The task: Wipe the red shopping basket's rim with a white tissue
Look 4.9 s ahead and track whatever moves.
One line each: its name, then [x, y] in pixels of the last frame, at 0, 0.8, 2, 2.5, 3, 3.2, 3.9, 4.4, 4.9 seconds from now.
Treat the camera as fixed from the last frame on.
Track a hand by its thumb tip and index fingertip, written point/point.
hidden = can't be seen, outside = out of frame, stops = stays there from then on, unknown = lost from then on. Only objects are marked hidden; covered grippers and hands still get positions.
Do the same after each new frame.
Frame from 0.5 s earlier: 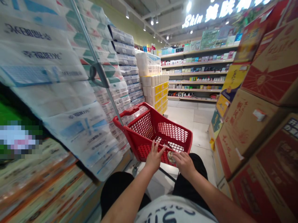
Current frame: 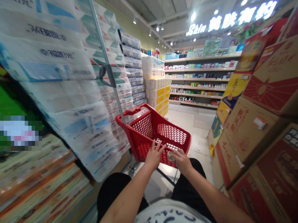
red shopping cart: [156, 134] [150, 134] [147, 134] [147, 134] [148, 136] [149, 137] [154, 138] [159, 136] [163, 134]
crumpled white tissue: [171, 156] [162, 156] [165, 165] [168, 167] [171, 155] [171, 157] [167, 165] [157, 161] [154, 155]
left hand: [158, 155]/[165, 145] [154, 155]/[159, 146] [162, 160]/[165, 149] [161, 159]/[164, 149] [163, 150]/[165, 151] [164, 151]/[164, 153] [160, 155]/[161, 158] [151, 154]/[154, 154] [150, 153]/[154, 153]
right hand: [173, 156]/[170, 156] [163, 160]/[161, 158] [167, 167]/[167, 167] [169, 168]/[168, 167] [174, 155]/[170, 154] [175, 154]/[173, 157] [171, 163]/[169, 165] [163, 164]/[156, 158] [157, 159]/[153, 155]

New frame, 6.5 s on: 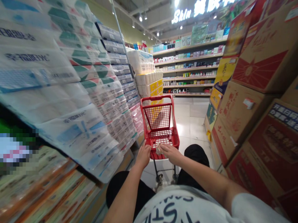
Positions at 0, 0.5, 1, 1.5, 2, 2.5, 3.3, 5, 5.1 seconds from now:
crumpled white tissue: [159, 149] [158, 148] [161, 147] [160, 146] [164, 143] [162, 145] [164, 144] hidden hidden
left hand: [150, 149]/[153, 149] [152, 151]/[154, 144] [156, 153]/[154, 144] [158, 154]/[157, 144] [160, 150]/[157, 141] [156, 151]/[154, 141] [157, 151]/[155, 142] [151, 156]/[153, 145] [151, 156]/[153, 145]
right hand: [165, 154]/[157, 149] [165, 154]/[157, 148] [167, 153]/[159, 146] [163, 152]/[157, 145] [167, 147]/[163, 140] [168, 149]/[161, 142] [170, 149]/[163, 140] unknown

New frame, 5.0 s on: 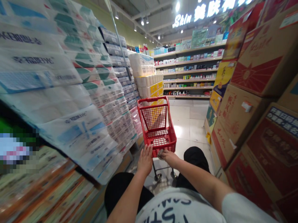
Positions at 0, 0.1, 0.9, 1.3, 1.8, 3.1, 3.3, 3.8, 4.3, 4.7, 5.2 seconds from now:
crumpled white tissue: hidden hidden [157, 154] [157, 152] [160, 159] [163, 155] [163, 153] [162, 153] [166, 152] stops

